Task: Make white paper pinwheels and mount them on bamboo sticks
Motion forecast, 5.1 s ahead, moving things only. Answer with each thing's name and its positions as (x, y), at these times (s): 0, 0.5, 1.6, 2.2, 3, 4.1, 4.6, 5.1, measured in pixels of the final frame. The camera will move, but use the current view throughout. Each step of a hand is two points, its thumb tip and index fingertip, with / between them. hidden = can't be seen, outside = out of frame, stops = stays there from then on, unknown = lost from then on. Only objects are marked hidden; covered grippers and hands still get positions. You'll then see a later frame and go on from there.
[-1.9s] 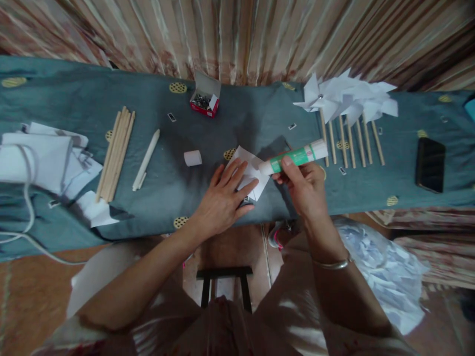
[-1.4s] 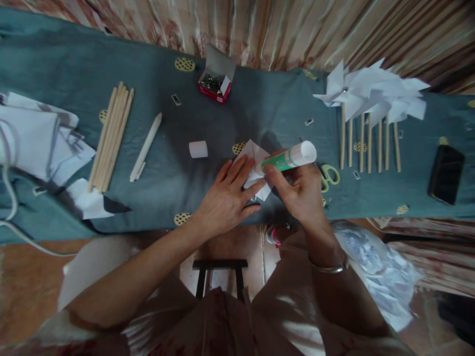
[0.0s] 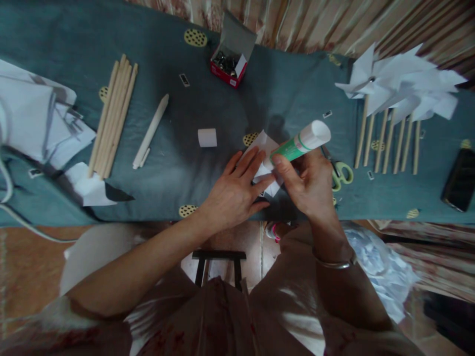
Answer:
green and white glue stick: (299, 145) (293, 148) (299, 158) (303, 150) (299, 158) (299, 154) (292, 157) (299, 154)
right hand: (274, 157)/(279, 156) (269, 159)/(278, 162) (274, 167)/(278, 164) (280, 158)/(281, 156) (275, 167)/(278, 161) (274, 164)/(279, 160) (269, 167)/(275, 162) (274, 165)/(278, 158)

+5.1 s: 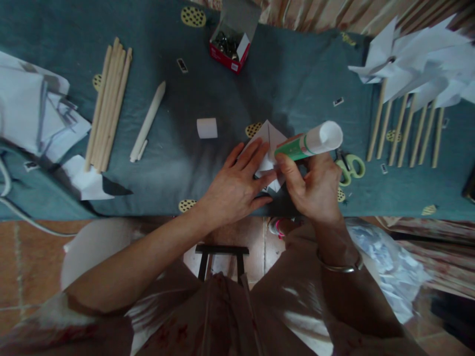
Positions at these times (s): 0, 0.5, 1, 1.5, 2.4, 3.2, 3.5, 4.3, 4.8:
green and white glue stick: (307, 144) (308, 148) (300, 150) (303, 144) (313, 146) (350, 146) (340, 148) (344, 152) (340, 155)
white glue stick cap: (207, 128) (207, 128) (207, 128) (207, 128) (207, 128) (208, 128) (226, 138) (270, 156) (272, 158)
left hand: (269, 199)/(276, 172) (268, 199)/(277, 173) (268, 199)/(274, 173) (268, 200)/(277, 173) (268, 198)/(282, 171) (215, 142)/(214, 112) (227, 150)/(229, 129) (275, 170)/(269, 146) (274, 173)/(272, 148)
right hand: (278, 157)/(284, 149) (280, 158)/(282, 155) (274, 161)/(280, 156) (276, 154)/(283, 149) (284, 155)/(287, 157) (376, 129)/(326, 145) (343, 139)/(316, 146) (352, 151)/(326, 158) (348, 153)/(323, 164)

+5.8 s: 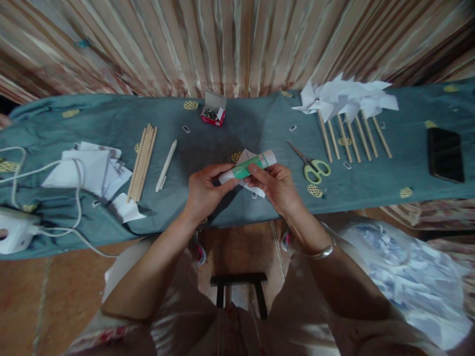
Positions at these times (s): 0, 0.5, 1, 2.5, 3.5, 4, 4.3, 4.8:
green and white glue stick: (252, 166) (215, 157) stops
white glue stick cap: (226, 177) (197, 168) stops
left hand: (239, 179)/(235, 168) (212, 169)/(207, 157) (253, 191)/(254, 188) stops
right hand: (250, 166)/(248, 171) (274, 180)/(261, 176) (273, 185)/(261, 181) (258, 181)/(258, 183) (261, 181)/(256, 178) (262, 182)/(251, 176) (260, 182)/(252, 178) (264, 180)/(253, 173)

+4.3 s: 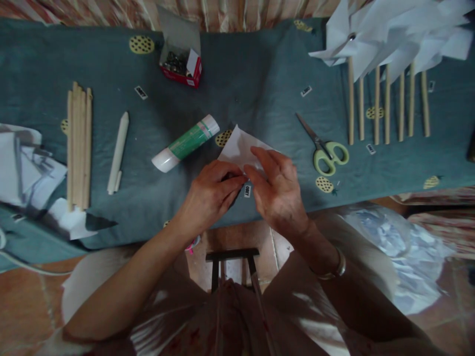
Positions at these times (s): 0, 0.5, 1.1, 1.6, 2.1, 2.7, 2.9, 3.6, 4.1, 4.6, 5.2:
white pinwheel paper: (243, 155) (243, 156) (242, 160) (239, 166) (236, 166) (240, 170) (244, 173) stops
left hand: (242, 186)/(247, 184) (244, 186)/(247, 183) (229, 174)/(236, 172) (250, 197)/(246, 185) (243, 198)/(245, 194) (242, 202)/(242, 201) (243, 206)/(243, 205) (244, 207)/(249, 203) (243, 203)/(248, 199) stops
right hand: (255, 178)/(243, 171) (260, 176)/(245, 165) (272, 172)/(258, 156) (272, 180)/(257, 169) (270, 189)/(254, 180) (268, 194)/(256, 188) (259, 196)/(251, 194) (254, 190)/(251, 193) (253, 187)/(250, 191) (252, 187)/(249, 190) (253, 191)/(240, 188)

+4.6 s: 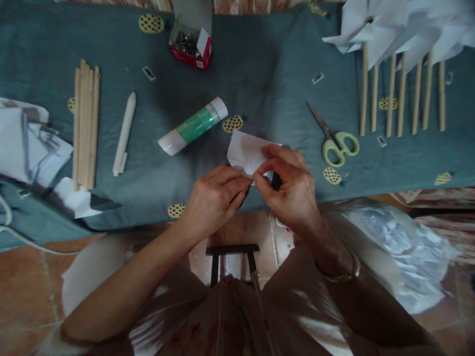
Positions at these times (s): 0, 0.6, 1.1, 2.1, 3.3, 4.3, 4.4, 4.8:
white pinwheel paper: (251, 158) (250, 158) (250, 158) (250, 161) (247, 157) (253, 172) stops
left hand: (247, 188)/(252, 185) (248, 188)/(253, 185) (248, 189)/(251, 187) (247, 186)/(251, 181) (253, 183)/(250, 183) (251, 200)/(261, 192) (253, 202)/(261, 195) (255, 200)/(260, 196)
right hand: (257, 174)/(255, 177) (259, 177)/(246, 174) (257, 181)/(241, 175) (277, 165)/(261, 145) (281, 182)/(264, 167) (261, 183)/(258, 185) stops

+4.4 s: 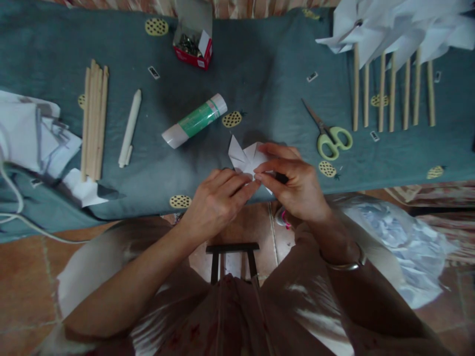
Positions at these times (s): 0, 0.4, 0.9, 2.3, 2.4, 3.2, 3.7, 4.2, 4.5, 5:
left hand: (251, 193)/(258, 185) (253, 191)/(258, 187) (251, 193)/(257, 185) (252, 190)/(257, 186) (251, 190)/(256, 186) (250, 189)/(255, 188) (248, 189)/(254, 184) (235, 175)/(245, 171) (254, 190)/(256, 181) (252, 188)/(251, 188)
right hand: (257, 175)/(254, 177) (257, 175)/(254, 175) (259, 174)/(254, 177) (256, 171)/(249, 169) (256, 171)/(249, 169) (253, 179)/(239, 172) (277, 166)/(262, 146) (284, 160)/(272, 148) (287, 166)/(272, 154) (286, 171)/(275, 160)

